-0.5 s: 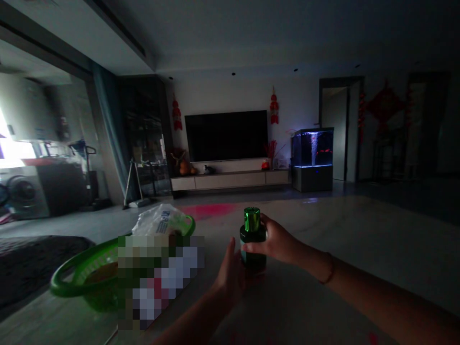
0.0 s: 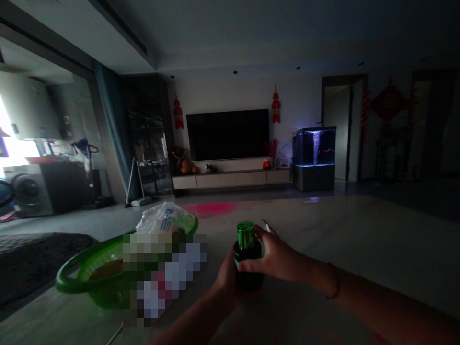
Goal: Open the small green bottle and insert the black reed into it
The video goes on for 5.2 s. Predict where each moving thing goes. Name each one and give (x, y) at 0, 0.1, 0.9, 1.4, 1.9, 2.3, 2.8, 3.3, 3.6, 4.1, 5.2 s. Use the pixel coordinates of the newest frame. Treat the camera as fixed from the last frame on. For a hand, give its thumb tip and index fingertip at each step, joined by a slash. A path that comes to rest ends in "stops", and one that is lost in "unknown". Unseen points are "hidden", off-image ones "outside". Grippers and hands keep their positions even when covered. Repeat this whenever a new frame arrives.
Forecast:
small dark green bottle: (248, 267) (250, 269) (259, 265) (262, 273) (255, 263) (255, 259) (255, 258) (255, 258) (255, 258) (256, 258) (253, 255)
shiny green bottle cap: (246, 235) (248, 234) (259, 231) (258, 238) (257, 239) (260, 236) (262, 237) stops
left hand: (241, 243)/(256, 258) (240, 245)/(256, 260) (268, 260)/(266, 262) (277, 277)/(267, 262) (269, 270)/(259, 247) (268, 269)/(259, 250) (265, 271)/(259, 248) (267, 271)/(258, 248) (267, 272)/(257, 248) (267, 274)/(258, 248) (263, 271)/(253, 244)
right hand: (241, 269)/(241, 237) (245, 249)/(244, 229) (258, 229)/(259, 227) (251, 247)/(255, 239) (250, 252)/(252, 235) (259, 247)/(251, 229) (259, 246)/(257, 225) (261, 250)/(255, 223) (266, 253)/(256, 224) (261, 244)/(257, 224) (267, 248)/(254, 226)

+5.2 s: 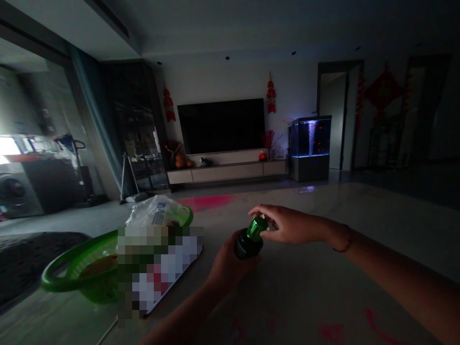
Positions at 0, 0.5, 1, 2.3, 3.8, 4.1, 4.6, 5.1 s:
shiny green bottle cap: (257, 226) (257, 226) (258, 227) (258, 227) (266, 228) (267, 228) (268, 229) (275, 230)
right hand: (261, 238)/(248, 216) (258, 237)/(250, 211) (260, 231)/(250, 221) (264, 229)/(249, 221) (275, 234)/(258, 218) (275, 238)/(259, 224) (275, 242)/(261, 227) (283, 240)/(270, 232)

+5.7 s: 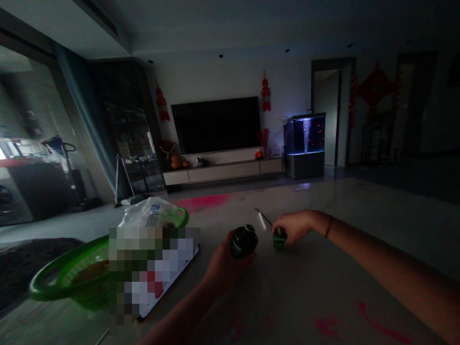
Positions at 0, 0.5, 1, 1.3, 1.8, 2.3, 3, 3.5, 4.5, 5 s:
shiny green bottle cap: (280, 239) (282, 241) (283, 235) (299, 219) (315, 228) (312, 229) (307, 230) stops
thin black reed: (267, 220) (267, 220) (267, 220) (267, 220) (267, 220) (267, 220) (270, 225) (257, 199) (242, 207) (239, 212)
right hand: (289, 251)/(276, 238) (272, 250)/(267, 233) (275, 237)/(271, 227) (293, 218)/(290, 210) (310, 226)/(309, 222) (284, 224)/(277, 223) (276, 228)/(276, 232) (279, 178)/(279, 179) (260, 195)/(261, 196) (262, 211)/(254, 210)

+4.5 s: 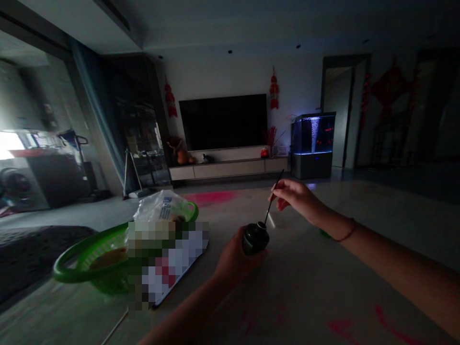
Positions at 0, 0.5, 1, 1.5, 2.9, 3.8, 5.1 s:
thin black reed: (272, 197) (270, 202) (279, 209) (281, 208) (281, 208) (283, 199) (271, 203)
short white stick: (271, 219) (271, 219) (271, 219) (273, 219) (270, 207) (260, 224) (259, 224)
right hand: (273, 191)/(274, 192) (275, 207)/(266, 206) (275, 233)/(272, 230) (283, 226)/(279, 227) (280, 193)/(274, 191) (265, 223)/(261, 223) (253, 248)/(254, 233)

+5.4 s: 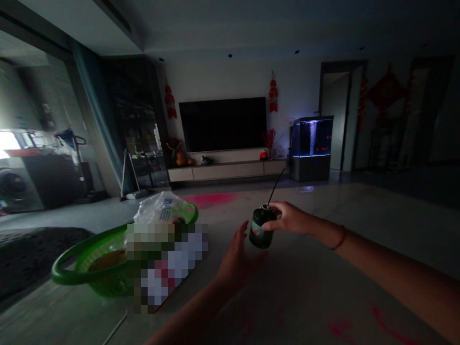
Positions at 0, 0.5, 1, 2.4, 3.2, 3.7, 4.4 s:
small dark green bottle: (262, 227) (282, 216) (283, 218) (281, 223) (282, 224) (281, 224) (268, 214)
thin black reed: (275, 185) (293, 186) (291, 186) (290, 193) (289, 193) (289, 193) (269, 189)
left hand: (264, 256)/(248, 223) (263, 256)/(255, 233) (263, 255)/(257, 236) (259, 252)/(262, 248) (260, 253)/(263, 251) (259, 252)/(263, 252) (259, 257)/(264, 257)
right hand: (262, 229)/(262, 218) (276, 213)/(286, 206) (278, 220)/(282, 208) (280, 239)/(280, 222) (282, 240)/(279, 220) (286, 240)/(278, 224) (270, 229)/(268, 217)

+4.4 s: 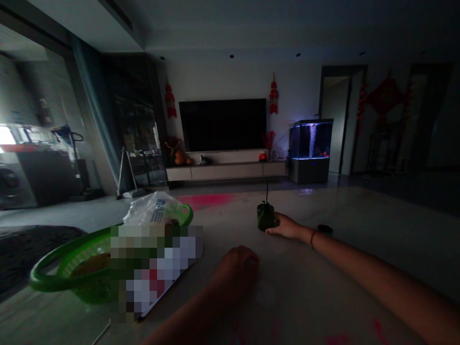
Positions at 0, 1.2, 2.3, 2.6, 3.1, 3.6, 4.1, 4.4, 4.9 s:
small dark green bottle: (266, 217) (264, 212) stops
thin black reed: (267, 192) (254, 185) stops
left hand: (255, 263)/(260, 263) (254, 261)/(257, 250) (255, 261)/(257, 247) (255, 261)/(257, 246) (255, 259)/(257, 246) (255, 262)/(258, 247) (255, 260)/(258, 248) (255, 261)/(260, 256) (233, 245)/(238, 218)
right hand: (267, 232)/(265, 220) (262, 226)/(264, 214) (263, 227)/(262, 217) (263, 226)/(263, 216) (262, 226)/(263, 214) (263, 225)/(263, 214) (262, 223)/(261, 213) (263, 222)/(262, 212) (280, 211)/(275, 185)

